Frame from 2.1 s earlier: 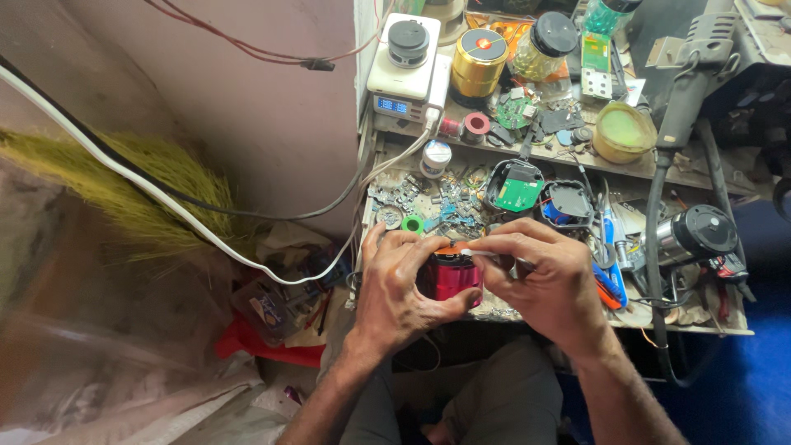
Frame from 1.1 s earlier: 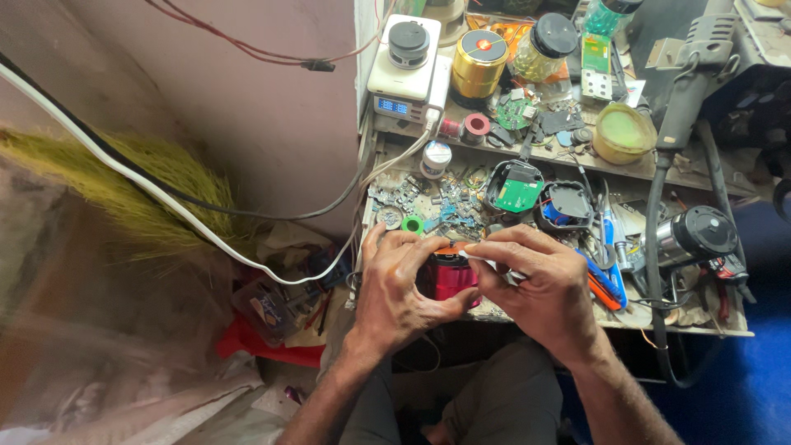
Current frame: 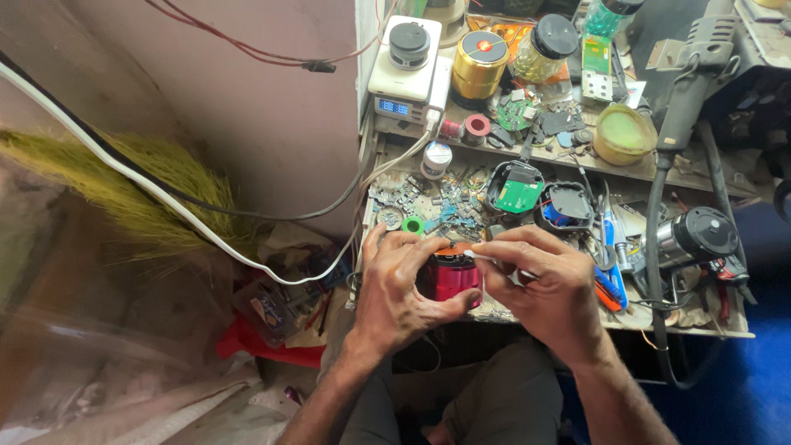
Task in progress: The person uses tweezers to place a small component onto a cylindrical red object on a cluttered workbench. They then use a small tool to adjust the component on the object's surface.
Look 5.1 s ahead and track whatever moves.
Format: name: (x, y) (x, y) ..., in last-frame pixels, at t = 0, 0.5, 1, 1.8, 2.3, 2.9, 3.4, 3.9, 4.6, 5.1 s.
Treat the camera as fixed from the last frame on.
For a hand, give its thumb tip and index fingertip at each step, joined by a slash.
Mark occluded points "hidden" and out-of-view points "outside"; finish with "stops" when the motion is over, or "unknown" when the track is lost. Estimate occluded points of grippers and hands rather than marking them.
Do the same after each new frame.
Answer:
metal tweezers: (498, 262) (498, 262) (498, 264) (597, 269) (568, 270) (533, 271) (540, 276) (528, 281) (531, 280) (531, 275)
right hand: (481, 263)/(479, 247) (477, 263)/(475, 247) (474, 263)/(474, 247) (575, 265)/(585, 255) (583, 283)/(579, 277) (534, 286)/(540, 264) (521, 276)/(529, 254) (501, 283)/(512, 265) (503, 277)/(512, 268) (502, 271)/(513, 267)

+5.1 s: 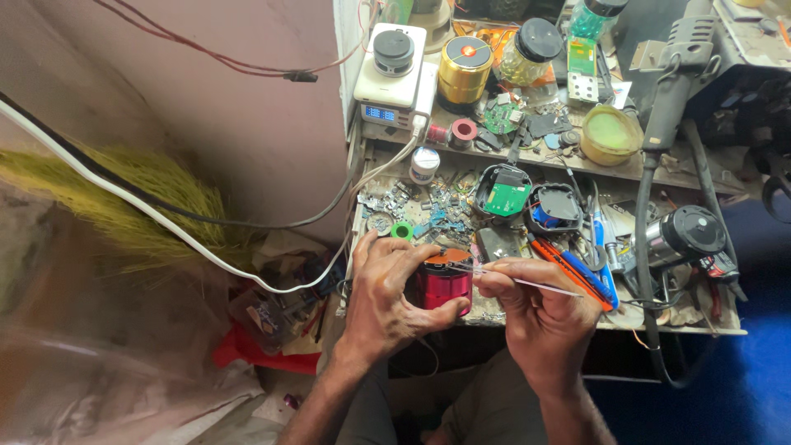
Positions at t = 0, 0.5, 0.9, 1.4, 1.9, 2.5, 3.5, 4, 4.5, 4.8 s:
metal tweezers: (517, 281) (515, 281) (513, 280) (513, 281) (513, 282) (532, 274) (520, 288) (513, 296) (517, 291) (519, 287)
right hand: (487, 277)/(498, 272) (488, 276)/(490, 275) (487, 278)/(490, 276) (487, 279)/(491, 274) (485, 279)/(489, 275) (505, 279)/(512, 264) (482, 288)/(499, 270) (479, 290)/(491, 276) (479, 283)/(490, 277) (478, 281)/(489, 273)

